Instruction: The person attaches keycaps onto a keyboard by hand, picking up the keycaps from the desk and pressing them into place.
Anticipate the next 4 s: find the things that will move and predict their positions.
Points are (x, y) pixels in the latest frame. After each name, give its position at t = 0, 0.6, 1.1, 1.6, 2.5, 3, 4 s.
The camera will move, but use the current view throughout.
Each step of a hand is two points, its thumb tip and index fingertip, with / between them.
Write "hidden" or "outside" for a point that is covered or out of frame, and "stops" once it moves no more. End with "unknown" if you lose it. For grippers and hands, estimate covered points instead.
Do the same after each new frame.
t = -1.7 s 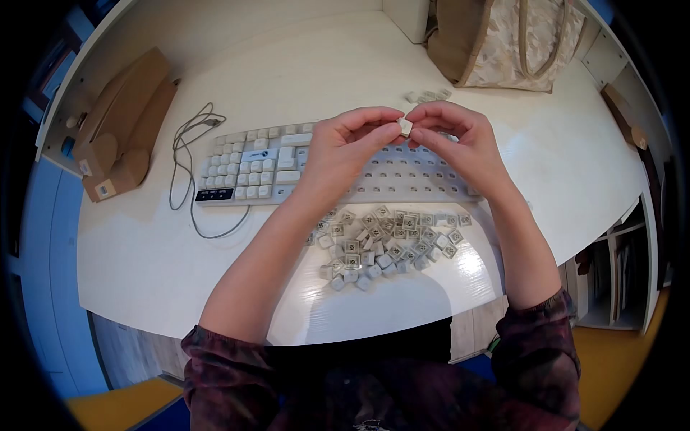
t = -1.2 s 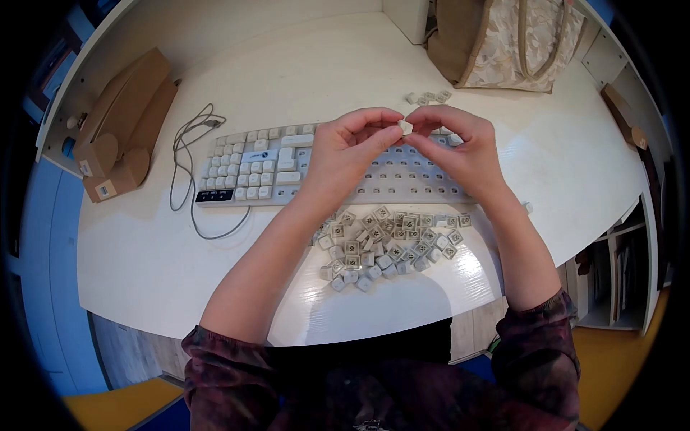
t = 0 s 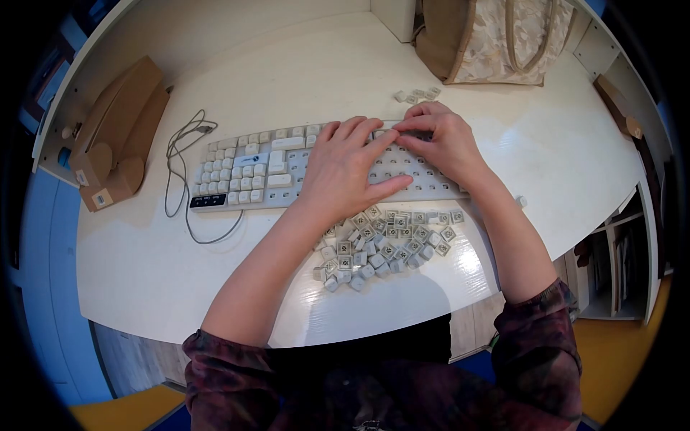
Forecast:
left hand: (401, 179)/(393, 132) (397, 174)/(392, 135) (402, 179)/(391, 129) (408, 179)/(393, 131) (407, 172)/(393, 129) (400, 161)/(394, 128) (380, 148)/(382, 126)
right hand: (402, 141)/(401, 130) (420, 116)/(410, 110) (412, 138)/(402, 130) (419, 119)/(409, 112) (446, 96)/(439, 91) (436, 110)/(431, 107) (402, 140)/(396, 125)

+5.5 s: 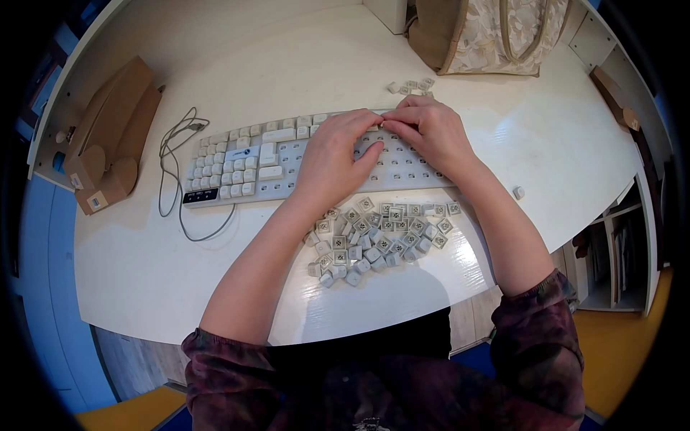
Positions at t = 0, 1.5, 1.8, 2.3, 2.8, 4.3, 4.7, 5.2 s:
right hand: (388, 126)/(387, 119) (390, 127)/(392, 120) (389, 127)/(391, 121) (391, 129)/(391, 123) (390, 125)/(390, 119) (394, 127)/(391, 119) (397, 128)/(393, 120) (406, 127)/(395, 118)

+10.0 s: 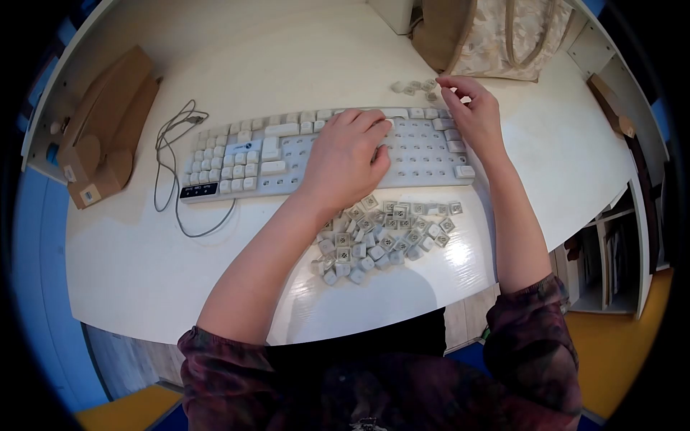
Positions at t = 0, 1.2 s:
small white keycap: (390, 123) (405, 108)
left hand: (380, 147)/(386, 126) (400, 124)/(403, 98)
right hand: (444, 90)/(439, 81) (411, 99)/(401, 119)

